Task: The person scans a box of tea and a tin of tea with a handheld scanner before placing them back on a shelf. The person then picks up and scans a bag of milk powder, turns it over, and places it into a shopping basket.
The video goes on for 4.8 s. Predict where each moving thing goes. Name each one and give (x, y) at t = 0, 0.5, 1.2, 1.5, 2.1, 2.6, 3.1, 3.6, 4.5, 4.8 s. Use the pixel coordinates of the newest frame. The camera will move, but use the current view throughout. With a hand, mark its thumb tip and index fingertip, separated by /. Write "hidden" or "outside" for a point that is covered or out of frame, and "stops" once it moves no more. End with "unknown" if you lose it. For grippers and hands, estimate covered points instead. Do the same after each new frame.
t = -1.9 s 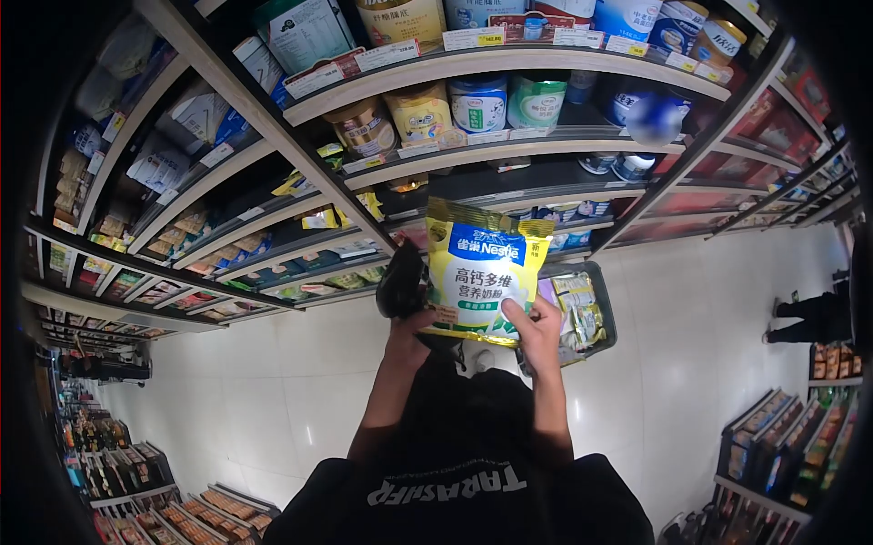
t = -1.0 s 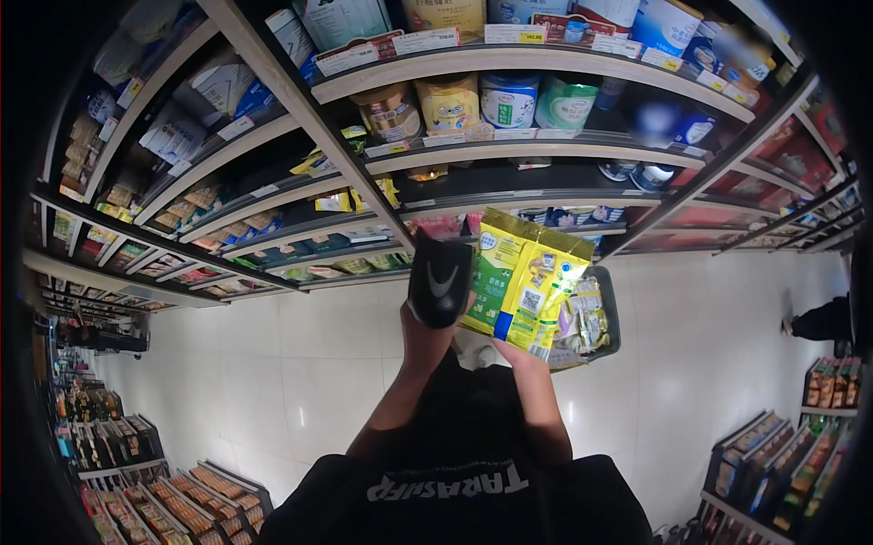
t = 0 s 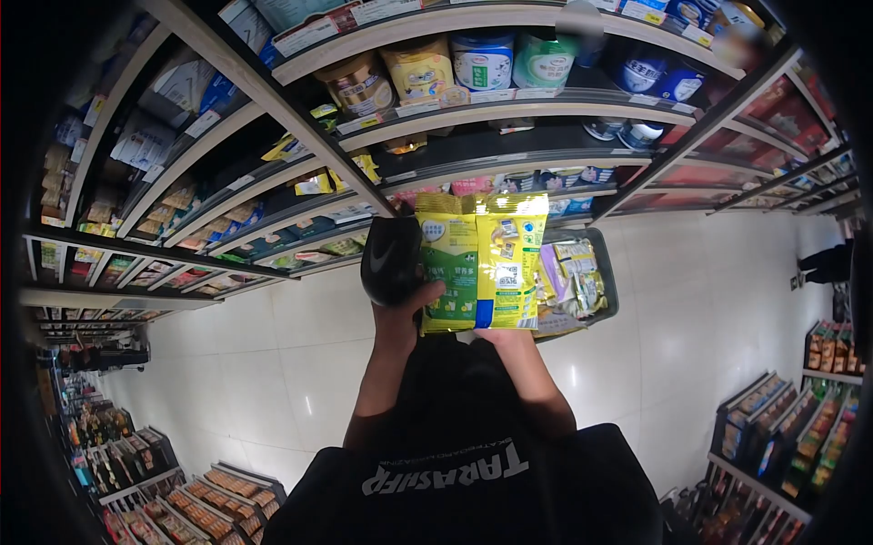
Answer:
black handheld barcode scanner: (391, 260) (394, 258) (403, 246) (359, 239) (295, 231) (255, 226) (233, 239) (220, 248) (250, 284) (274, 302)
yellow and white Nestle milk powder bag: (480, 264) (481, 263) (455, 264) (382, 249) (286, 249) (299, 223) (288, 224) (269, 233) (313, 218) (327, 218)
left hand: (440, 291)/(416, 254) (444, 292)/(414, 247) (428, 256)/(435, 232) (358, 264)/(388, 235) (282, 268)/(298, 240) (269, 233)/(267, 224) (247, 245)/(243, 234) (238, 255)/(228, 240) (255, 305)/(256, 287) (276, 329)/(280, 304)
right hand: (501, 257)/(465, 249) (506, 256)/(468, 247) (503, 253)/(481, 228) (417, 298)/(407, 255) (310, 284)/(292, 249) (311, 217)/(296, 218) (306, 228)/(288, 227) (289, 232)/(268, 232) (325, 220)/(306, 216) (338, 224)/(320, 214)

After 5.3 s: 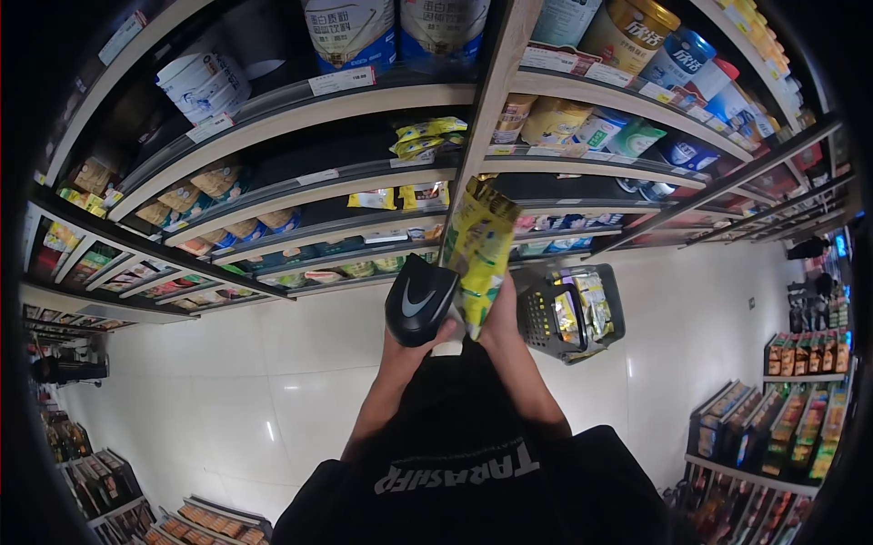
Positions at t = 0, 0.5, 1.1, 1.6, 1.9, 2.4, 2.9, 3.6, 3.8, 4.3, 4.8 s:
black handheld barcode scanner: (419, 300) (336, 292) (344, 283) (312, 256) (332, 245) (353, 244) (360, 245) (462, 253) (527, 263) (606, 288) (605, 293)
yellow and white Nestle milk powder bag: (479, 255) (387, 262) (404, 285) (378, 222) (355, 152) (380, 137) (421, 136) (427, 132) stops
left hand: (451, 327)/(436, 297) (355, 305)/(378, 283) (362, 312)/(379, 299) (334, 262)/(334, 251) (355, 255)/(356, 241) (375, 257)/(377, 245) (382, 260)/(385, 248) (479, 276)/(477, 275) (538, 289)/(534, 287) (614, 305)/(609, 300) (616, 307)/(608, 306)
right hand: (498, 255)/(471, 243) (435, 278)/(452, 224) (427, 262)/(405, 246) (385, 219)/(382, 200) (386, 153)/(348, 127) (388, 131)/(375, 115) (413, 123)/(412, 109) (553, 303)/(553, 285) (579, 334)/(583, 320) (600, 335)/(602, 329) (589, 322)/(598, 312)

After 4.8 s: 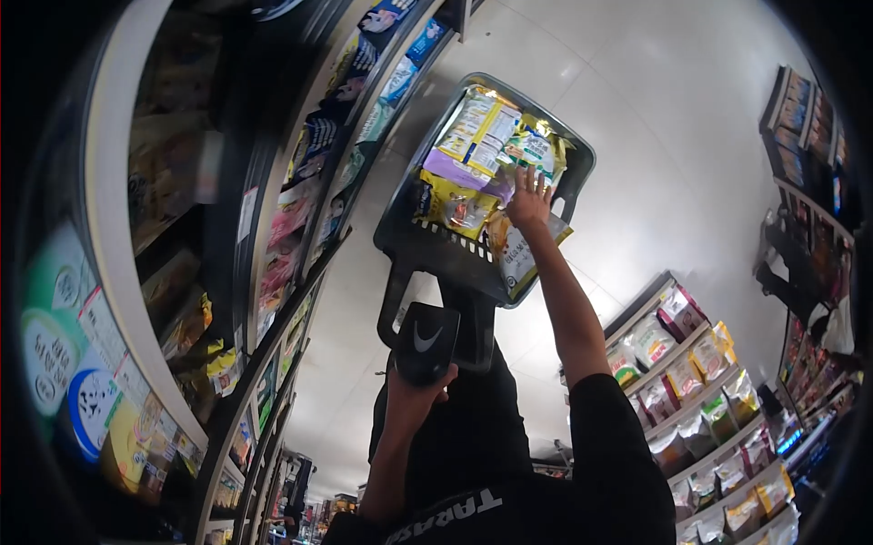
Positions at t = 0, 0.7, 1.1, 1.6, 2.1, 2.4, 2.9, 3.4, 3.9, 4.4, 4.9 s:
black handheld barcode scanner: (426, 343) (434, 343) (324, 424) hidden hidden hidden hidden hidden hidden hidden hidden
yellow and white Nestle milk powder bag: (535, 151) (533, 158) (391, 383) outside (283, 543) stops
left hand: (458, 369)/(445, 366) (465, 371)/(456, 355) (354, 445)/(359, 409) unknown
right hand: (515, 202)/(520, 168) (538, 182)/(540, 169) (464, 404)/(426, 390) outside outside outside outside outside stops

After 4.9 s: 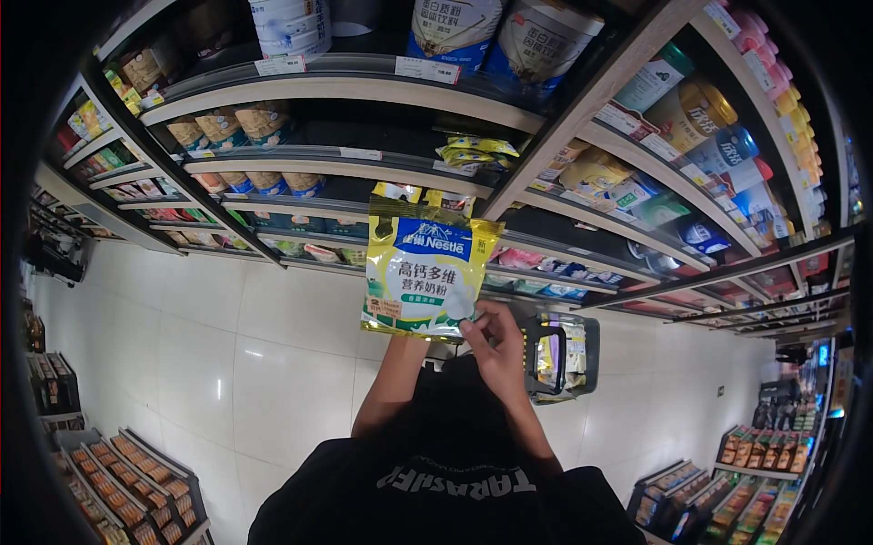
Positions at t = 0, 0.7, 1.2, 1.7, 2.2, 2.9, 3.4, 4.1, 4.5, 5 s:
black handheld barcode scanner: hidden (454, 235) (437, 231) (412, 227) (403, 234) (380, 225) (396, 230) (536, 367) (568, 368) (581, 357)
yellow and white Nestle milk powder bag: (427, 270) (497, 291) (507, 289) (495, 300) (493, 303) (481, 308) (489, 303) (572, 288) (590, 300) (601, 291)
right hand: (464, 326)/(472, 310) (512, 290)/(486, 276) (481, 324)/(495, 291) (522, 292)/(487, 276) (523, 299)/(482, 286) (517, 304)/(474, 292) (521, 300)/(485, 286) (603, 300)/(583, 274) (618, 311)/(605, 288) (627, 302)/(617, 279)

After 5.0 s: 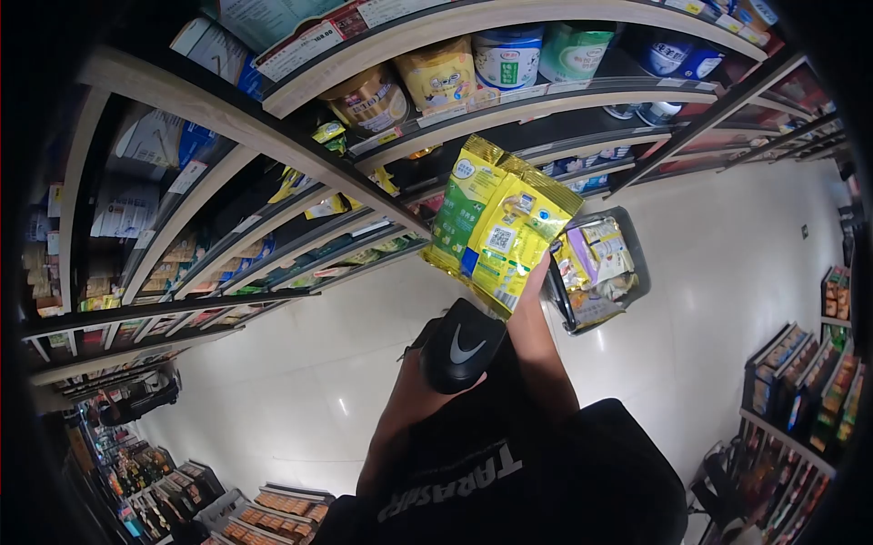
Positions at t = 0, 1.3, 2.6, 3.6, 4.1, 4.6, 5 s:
black handheld barcode scanner: (462, 346) (266, 303) (221, 271) (345, 255) (514, 237) (575, 244) (586, 241)
yellow and white Nestle milk powder bag: (499, 226) (329, 315) (305, 162) (297, 157) stops
left hand: (486, 375)/(469, 341) (289, 304)/(285, 288) (231, 282)/(235, 271) (349, 290)/(352, 278) (521, 271)/(517, 266) (585, 268)/(579, 264) (598, 263)/(592, 258)
right hand: (542, 224)/(505, 203) (309, 319)/(301, 250) (298, 104)/(294, 106) (460, 322)/(457, 309) (606, 290)/(601, 282) (606, 271)/(598, 271) (604, 255)/(598, 257)

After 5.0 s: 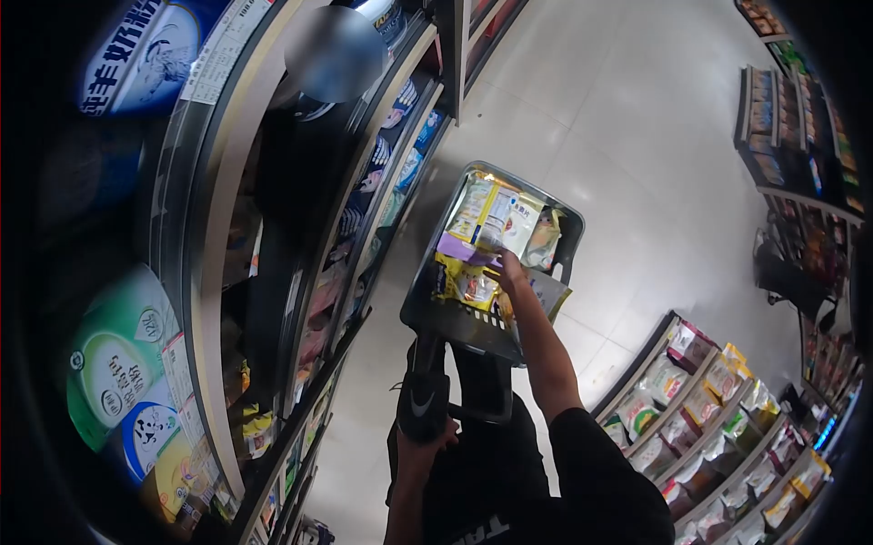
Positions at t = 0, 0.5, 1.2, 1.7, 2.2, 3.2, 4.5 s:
black handheld barcode scanner: (423, 405) (427, 403) (364, 434) hidden hidden hidden outside
yellow Nestle family milk powder bag: (492, 217) (493, 212) (449, 367) outside outside outside outside
left hand: (456, 428)/(447, 418) (463, 422)/(453, 414) (403, 454)/(377, 416) (328, 529)/(329, 508) outside/(327, 542) outside outside
right hand: (495, 248)/(493, 245) (490, 225)/(488, 231) (460, 409)/(472, 407) outside outside outside outside

